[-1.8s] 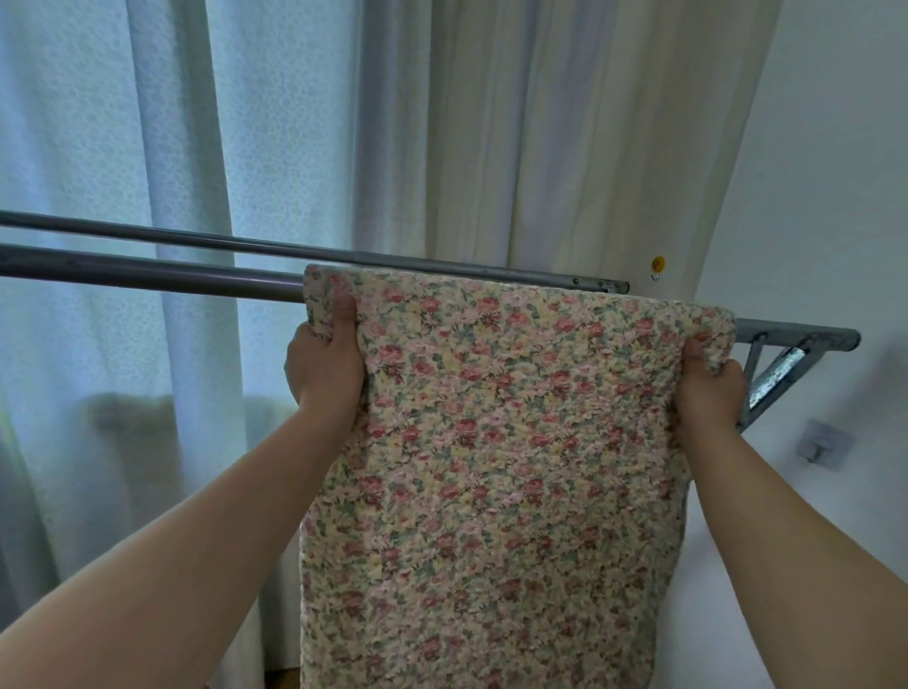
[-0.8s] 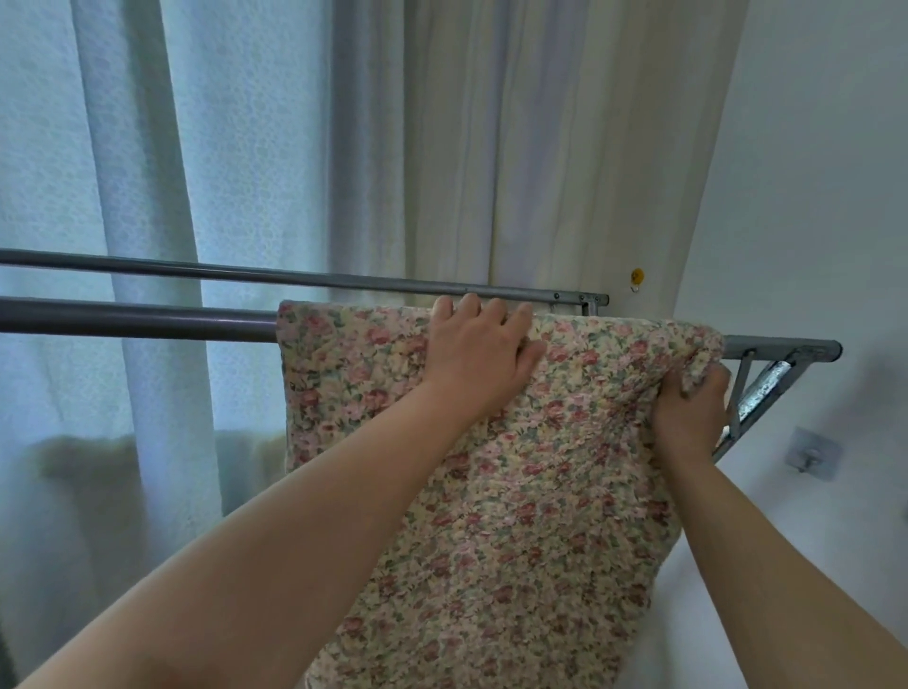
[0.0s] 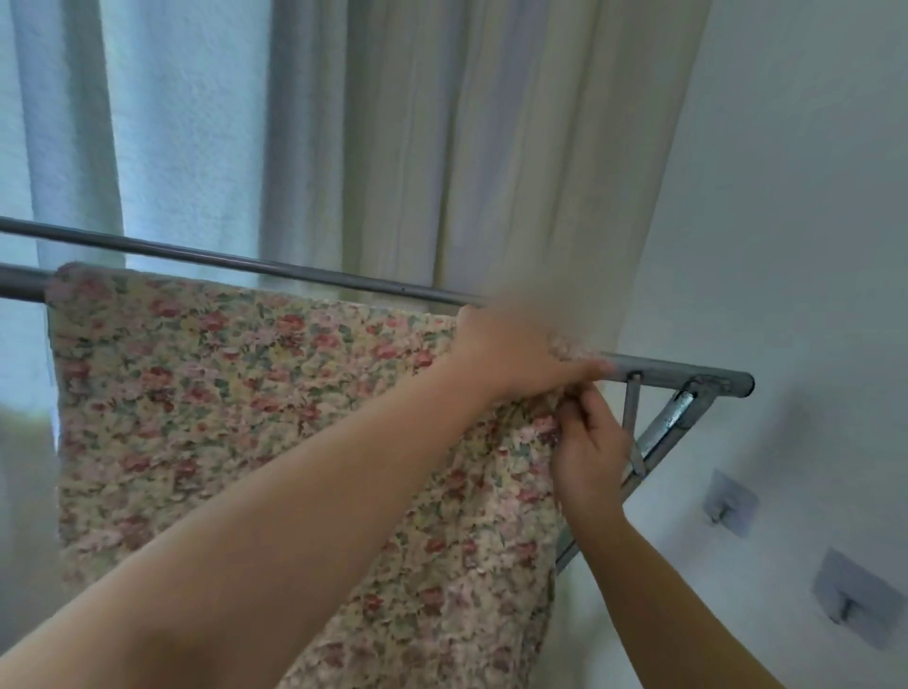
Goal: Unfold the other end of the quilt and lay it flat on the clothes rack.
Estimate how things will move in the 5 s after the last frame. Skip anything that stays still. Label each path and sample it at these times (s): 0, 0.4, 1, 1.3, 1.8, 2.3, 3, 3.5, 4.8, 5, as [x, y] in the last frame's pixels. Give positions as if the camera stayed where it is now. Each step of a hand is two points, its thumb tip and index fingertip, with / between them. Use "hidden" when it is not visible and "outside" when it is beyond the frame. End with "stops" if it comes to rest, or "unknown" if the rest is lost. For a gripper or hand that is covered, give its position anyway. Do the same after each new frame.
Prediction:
floral patchwork quilt: [312, 412] [326, 398] [402, 524] [387, 524] [383, 514] [375, 510] [357, 492] [336, 482] [291, 480] [283, 480]
left hand: [606, 366]/[545, 331] [574, 332]/[555, 329] [529, 313]/[535, 329] [561, 363]/[528, 326] [525, 357]/[536, 321] [486, 341]/[506, 318] [448, 341]/[466, 318] [408, 321]/[420, 313] [292, 287]/[327, 263] [256, 282]/[296, 254]
right hand: [569, 396]/[551, 368] [585, 389]/[593, 389] [581, 386]/[591, 433] [577, 390]/[571, 402] [551, 316]/[538, 312] [545, 331]/[537, 325] [478, 312]/[483, 344] [487, 311]/[488, 345] [409, 292]/[419, 337] [408, 291]/[418, 336]

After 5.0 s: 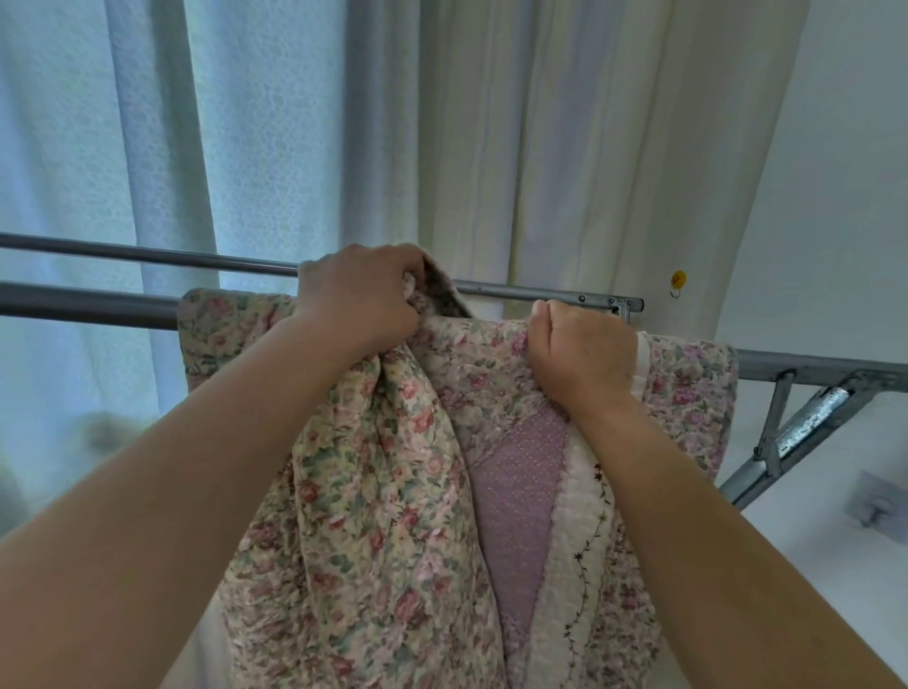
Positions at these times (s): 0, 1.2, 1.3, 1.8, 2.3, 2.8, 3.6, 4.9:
floral patchwork quilt: [440, 497] [403, 491] [403, 497] [413, 490] [394, 498] [336, 505] [261, 512] [181, 507]
left hand: [401, 300]/[432, 268] [411, 320]/[452, 295] [405, 317]/[447, 292] [325, 294]/[376, 267] [292, 296]/[338, 266] [301, 290]/[342, 273] [137, 266]/[183, 234] [73, 244]/[129, 219]
right hand: [547, 299]/[553, 344] [479, 298]/[484, 338] [477, 298]/[482, 338] [480, 300]/[485, 338] [482, 303]/[489, 340] [368, 286]/[385, 335] [381, 288]/[399, 336] [194, 264]/[239, 327]

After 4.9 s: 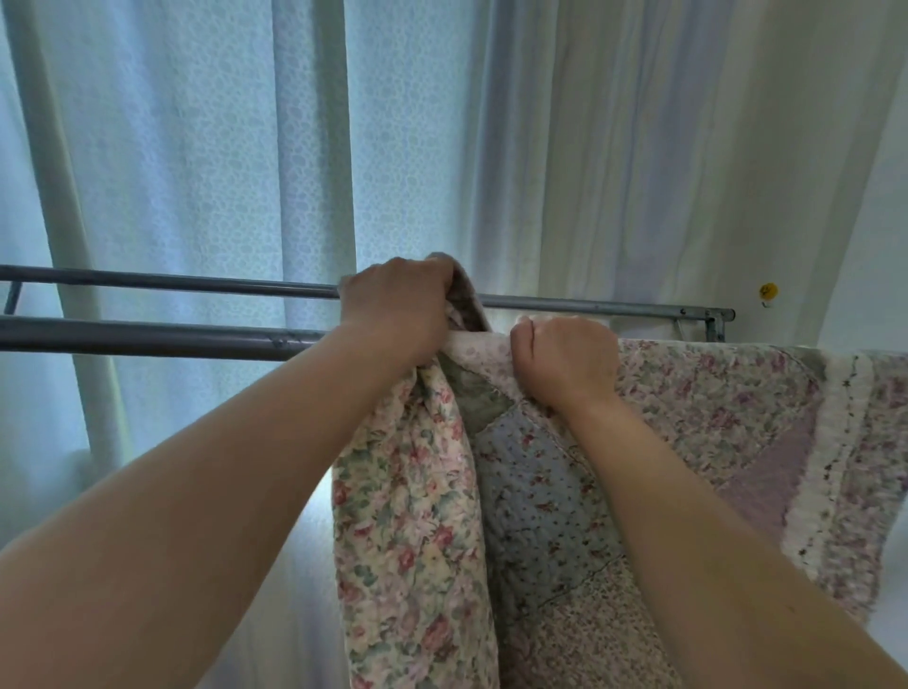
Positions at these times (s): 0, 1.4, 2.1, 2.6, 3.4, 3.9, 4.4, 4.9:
floral patchwork quilt: [560, 526] [509, 518] [471, 502] [438, 512] [385, 527] [401, 528] [395, 521] [340, 537]
left hand: [421, 298]/[448, 272] [324, 280]/[329, 242] [363, 313]/[383, 320] [257, 296]/[286, 287] [296, 298]/[307, 296] [287, 299]/[301, 303] [203, 304]/[219, 300] [207, 303]/[231, 298]
right hand: [527, 311]/[540, 363] [479, 315]/[489, 354] [449, 305]/[462, 341] [452, 317]/[470, 342] [347, 307]/[366, 350] [347, 308]/[362, 355] [345, 310]/[361, 355] [273, 289]/[303, 316]

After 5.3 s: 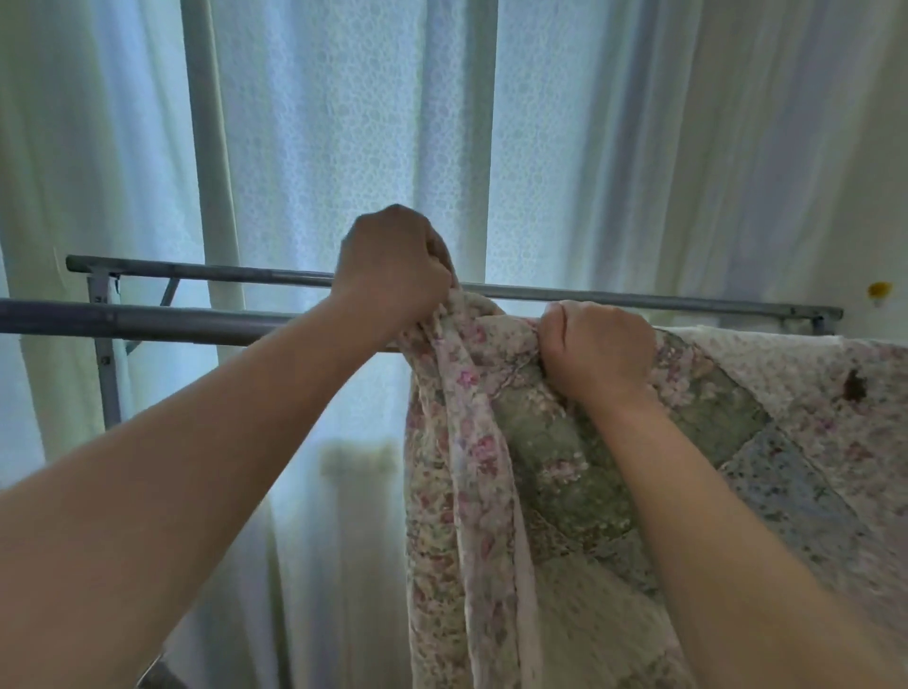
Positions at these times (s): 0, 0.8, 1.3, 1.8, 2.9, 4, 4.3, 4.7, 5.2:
floral patchwork quilt: [617, 533] [559, 542] [550, 553] [516, 547] [507, 571] [405, 596] [439, 587] [441, 588] [474, 572]
left hand: [423, 266]/[458, 272] [379, 282]/[412, 292] [329, 250]/[321, 259] [249, 269]/[248, 275] [277, 405]/[281, 437] [237, 508]/[245, 534] [251, 400]/[271, 425] [254, 445]/[261, 466] [258, 504]/[247, 534]
right hand: [558, 298]/[566, 330] [441, 298]/[467, 337] [401, 343]/[475, 348] [401, 321]/[479, 349] [276, 452]/[332, 389] [211, 504]/[241, 521] [236, 530]/[263, 562] [207, 514]/[228, 539] [218, 535]/[237, 574]

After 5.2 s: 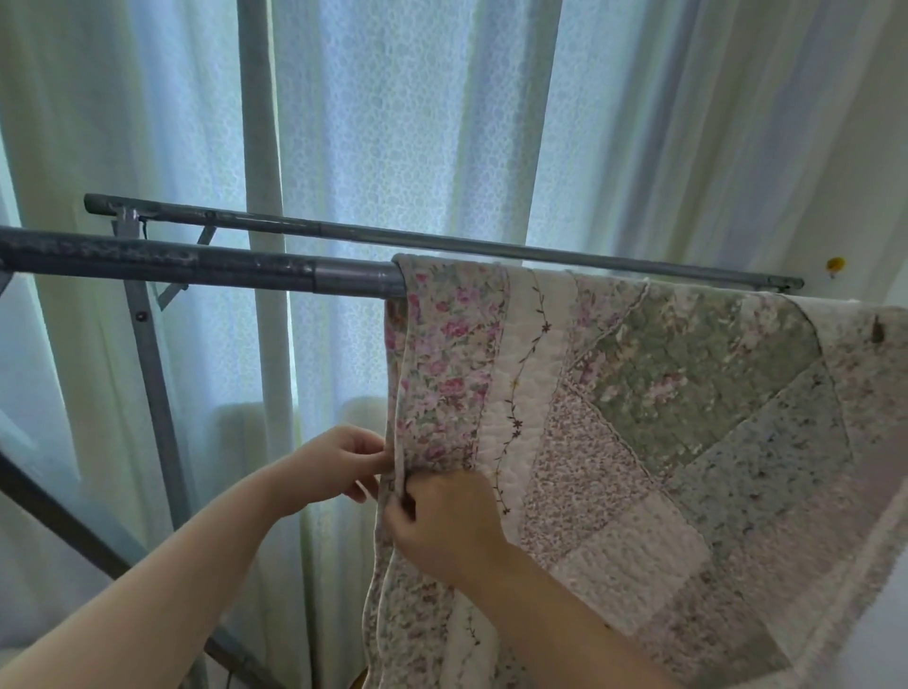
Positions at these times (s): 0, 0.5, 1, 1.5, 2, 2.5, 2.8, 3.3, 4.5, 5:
floral patchwork quilt: [660, 497] [663, 498] [662, 495] [685, 492] [732, 492] [756, 497] [769, 481] [795, 454] outside outside
left hand: [414, 455]/[413, 482] [419, 441]/[424, 451] [399, 304]/[431, 334] [409, 321]/[414, 349] [582, 331]/[561, 302] [733, 333]/[699, 297] [796, 328]/[750, 301] [881, 333]/[825, 309] outside outside
right hand: [392, 484]/[411, 519] [373, 451]/[415, 482] [395, 365]/[409, 400] [502, 315]/[534, 271] [635, 337]/[636, 271] [753, 343]/[756, 286] [800, 343]/[793, 295] [881, 347]/[880, 307] outside outside

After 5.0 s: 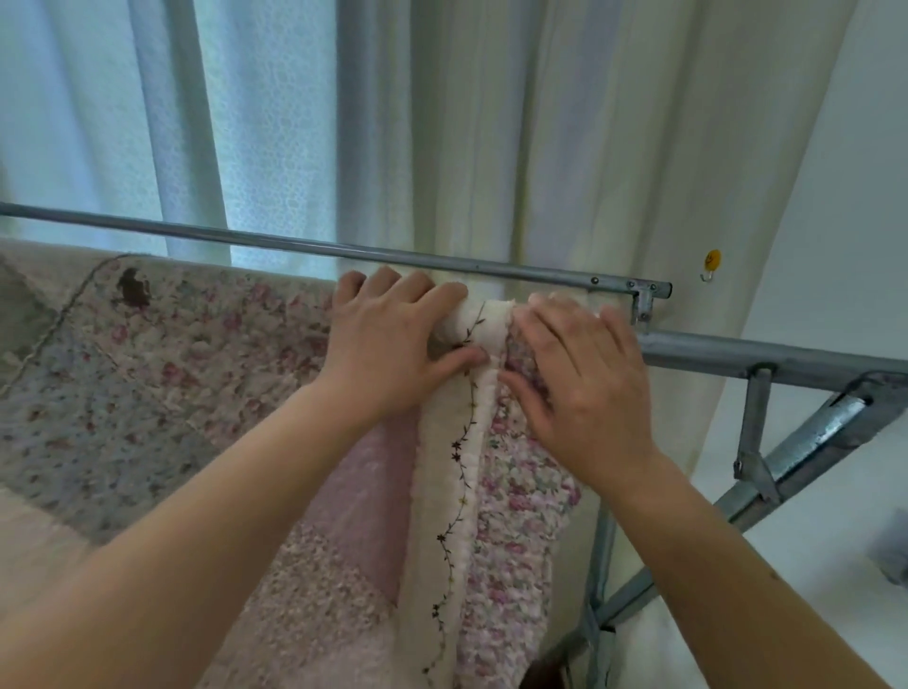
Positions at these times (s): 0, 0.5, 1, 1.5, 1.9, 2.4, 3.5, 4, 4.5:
floral patchwork quilt: [142, 476] [229, 504] [218, 510] [197, 542] [193, 552] [203, 570] [171, 556] [164, 559] [174, 591]
left hand: [491, 349]/[452, 302] [579, 353]/[523, 308] [578, 403]/[552, 300] [472, 522]/[485, 459] [509, 541]/[499, 460] [439, 481]/[493, 422] outside/[486, 606] [471, 652]/[466, 620] [534, 491]/[501, 447]
right hand: [506, 355]/[525, 304] [562, 409]/[579, 375] [509, 512]/[499, 525] [528, 532]/[566, 574] [555, 450]/[546, 456] [574, 398]/[581, 428] [518, 536]/[512, 553] [542, 538]/[523, 543] [549, 438]/[542, 452]

